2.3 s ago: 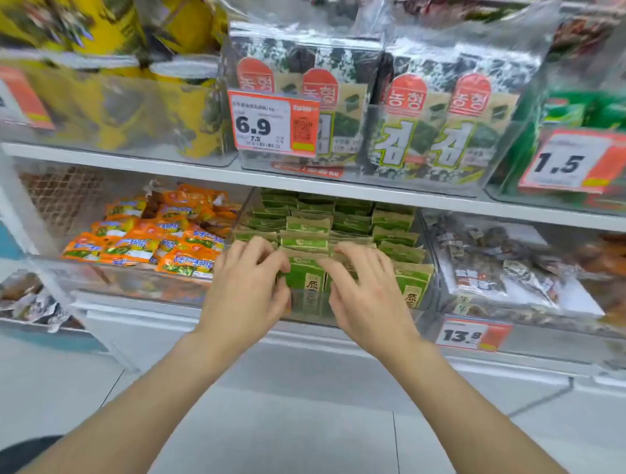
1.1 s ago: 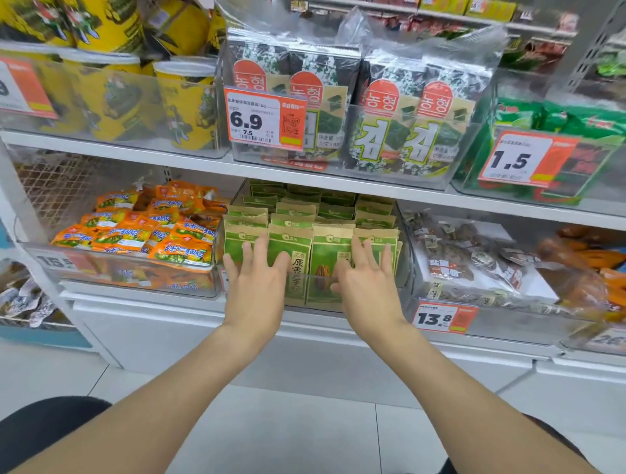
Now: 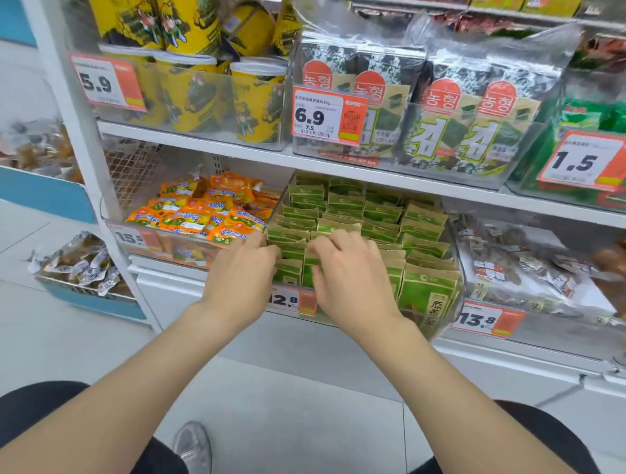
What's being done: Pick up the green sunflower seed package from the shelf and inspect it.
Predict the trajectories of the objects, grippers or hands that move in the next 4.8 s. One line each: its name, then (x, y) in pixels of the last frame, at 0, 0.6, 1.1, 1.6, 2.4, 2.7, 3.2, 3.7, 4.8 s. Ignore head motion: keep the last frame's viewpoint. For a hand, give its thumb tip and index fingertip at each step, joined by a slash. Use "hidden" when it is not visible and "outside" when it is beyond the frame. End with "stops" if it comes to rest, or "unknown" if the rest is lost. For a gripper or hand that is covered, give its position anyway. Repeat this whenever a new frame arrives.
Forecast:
green sunflower seed packet: hidden hidden hidden (283, 250) (291, 260) (296, 220) (342, 256) (373, 245) (379, 195)
left hand: (263, 265)/(274, 257) (279, 250)/(273, 248) (263, 261)/(266, 256) (267, 269)/(267, 270) (277, 245)/(275, 244) (277, 195)/(284, 194) (337, 215)/(340, 211) (368, 196)/(379, 211) (366, 224)/(362, 207)
right hand: (327, 271)/(316, 252) (312, 242)/(307, 227) (287, 262)/(286, 246) (283, 246)/(300, 240) (306, 219)/(301, 206) (307, 223)/(301, 201) (366, 212)/(348, 242) (398, 195)/(377, 217) (391, 208)/(378, 224)

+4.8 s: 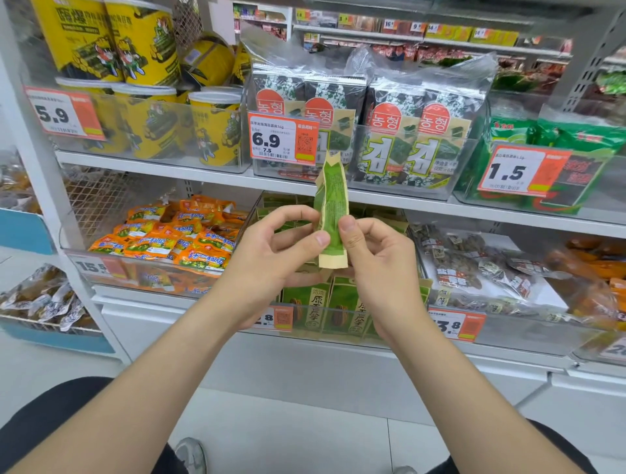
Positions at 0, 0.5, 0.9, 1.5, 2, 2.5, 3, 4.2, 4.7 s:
green sunflower seed packet: (332, 210) (334, 216) (310, 220) (310, 214) (328, 219) (299, 245) (315, 278) (299, 248) (274, 252)
left hand: (321, 239)/(318, 222) (310, 236)/(319, 229) (295, 224)/(300, 216) (333, 243)/(315, 210) (322, 242)/(327, 209) (299, 206)/(291, 209) (315, 236)/(324, 244) (258, 225)/(276, 250) (235, 255)/(239, 256)
right hand: (343, 222)/(334, 238) (318, 232)/(354, 205) (344, 232)/(342, 220) (336, 241)/(329, 222) (340, 241)/(338, 222) (309, 265)/(313, 248) (343, 239)/(326, 242) (306, 262)/(326, 232) (286, 259)/(291, 234)

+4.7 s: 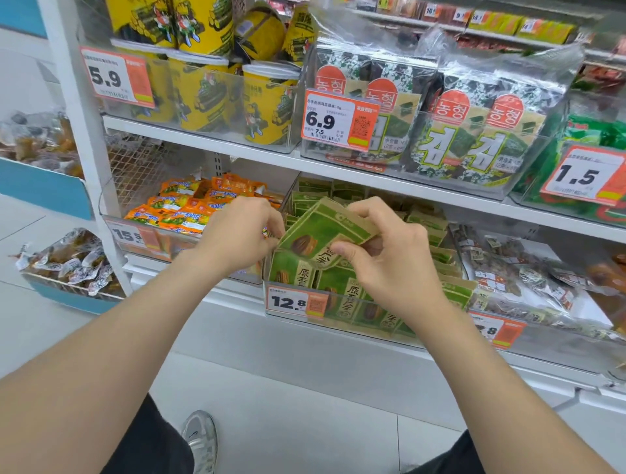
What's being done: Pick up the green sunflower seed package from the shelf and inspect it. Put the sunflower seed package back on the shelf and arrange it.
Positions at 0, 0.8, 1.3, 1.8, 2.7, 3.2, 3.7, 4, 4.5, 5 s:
green sunflower seed packet: (324, 237) (291, 246) (293, 273) hidden hidden hidden hidden hidden hidden hidden
green sunflower seed packet: hidden hidden (292, 251) (294, 244) (371, 261) (364, 250) (358, 247) (364, 248) (356, 227) (381, 186)
left hand: (274, 237)/(281, 239) (279, 226)/(280, 227) (285, 263)/(270, 249) (284, 274)/(272, 281) (297, 229)/(299, 251) (368, 209)/(367, 217) (386, 219)/(356, 208) (367, 211)/(368, 215) (343, 197)/(353, 199) (381, 230)/(366, 200)
right hand: (334, 246)/(344, 221) (298, 255)/(294, 246) (302, 239)/(304, 228) (302, 229)/(305, 235) (388, 211)/(388, 228) (395, 212)/(376, 208) (392, 213)/(370, 217) (387, 209)/(376, 214) (358, 236)/(366, 235) (380, 224)/(376, 236)

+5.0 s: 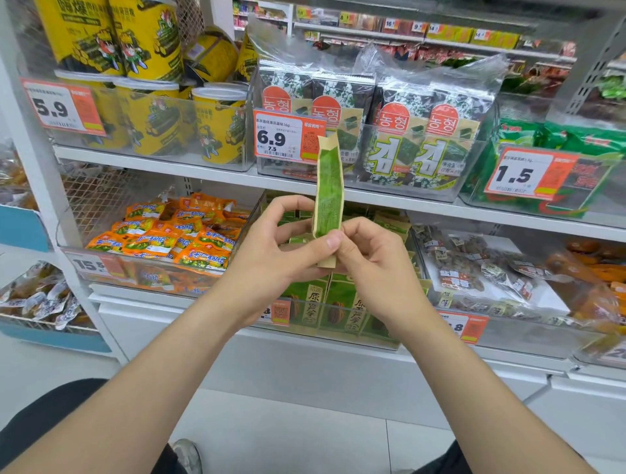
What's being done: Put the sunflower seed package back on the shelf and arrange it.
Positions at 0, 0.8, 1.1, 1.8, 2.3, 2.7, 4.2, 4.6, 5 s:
green sunflower seed packet: (328, 198) (306, 229) (327, 239) (329, 256) (330, 251) (318, 208) (330, 238) (316, 221) (291, 219)
left hand: (332, 242)/(318, 213) (304, 230)/(311, 228) (310, 232)/(319, 232) (319, 238)/(325, 236) (318, 235)/(324, 230) (306, 218)/(305, 210) (297, 235)/(322, 218) (249, 237)/(247, 232) (253, 282)/(254, 260)
right hand: (333, 235)/(330, 247) (336, 231)/(328, 238) (351, 216)/(341, 251) (329, 226)/(336, 234) (333, 225)/(332, 233) (325, 234)/(331, 246) (339, 220)/(366, 216) (323, 244)/(347, 210) (308, 239)/(321, 198)

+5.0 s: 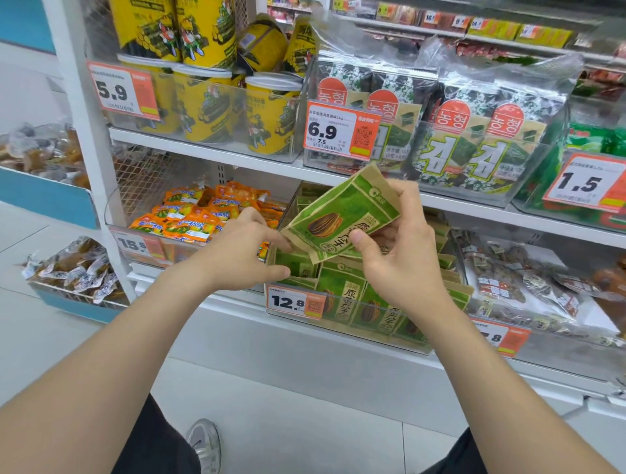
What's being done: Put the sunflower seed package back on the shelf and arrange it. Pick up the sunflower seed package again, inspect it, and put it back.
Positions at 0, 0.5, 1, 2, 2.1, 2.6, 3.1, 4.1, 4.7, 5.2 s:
green sunflower seed packet: (341, 214) (297, 247) (292, 259) (294, 276) (294, 276) hidden hidden hidden hidden hidden
green sunflower seed packet: hidden hidden hidden (301, 244) (300, 244) (313, 222) (376, 244) (366, 248) (355, 232) (374, 211)
left hand: (293, 274)/(293, 252) (289, 274)/(282, 248) (292, 258)/(291, 238) (284, 265)/(292, 264) (284, 266)/(291, 266) (299, 248)/(271, 275) (296, 223)/(315, 227) (383, 212)/(375, 214) (353, 189)/(355, 204) (380, 240)/(360, 217)
right hand: (355, 235)/(373, 195) (313, 231)/(300, 223) (308, 240)/(285, 236) (315, 227)/(327, 222) (318, 229)/(326, 225) (338, 206)/(341, 211) (418, 195)/(413, 209) (401, 217)/(388, 226) (349, 258)/(363, 240) (391, 218)/(381, 245)

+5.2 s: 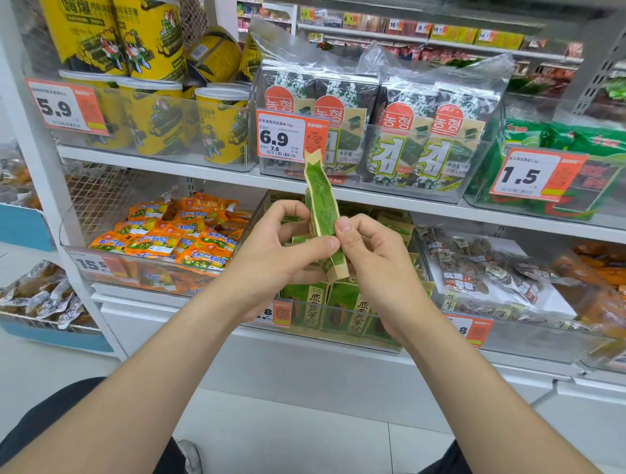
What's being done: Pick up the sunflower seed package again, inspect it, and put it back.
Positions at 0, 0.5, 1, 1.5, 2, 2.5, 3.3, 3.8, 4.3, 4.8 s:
green sunflower seed packet: (325, 215) (325, 215) (312, 252) (341, 264) (337, 267) (329, 264) (319, 225) (320, 223) (322, 242) (303, 248)
left hand: (332, 243)/(315, 221) (322, 220)/(312, 222) (329, 242)/(310, 210) (325, 221)/(333, 222) (317, 221)/(324, 225) (312, 219)/(318, 230) (332, 254)/(309, 198) (319, 275)/(323, 202) (309, 252)/(324, 213) (288, 227)/(306, 216)
right hand: (341, 220)/(334, 248) (343, 219)/(325, 242) (339, 223)/(331, 218) (349, 226)/(338, 221) (339, 221)/(330, 218) (330, 228)/(342, 224) (328, 234)/(335, 249) (326, 240)/(325, 238) (353, 218)/(345, 220) (316, 254)/(325, 225)

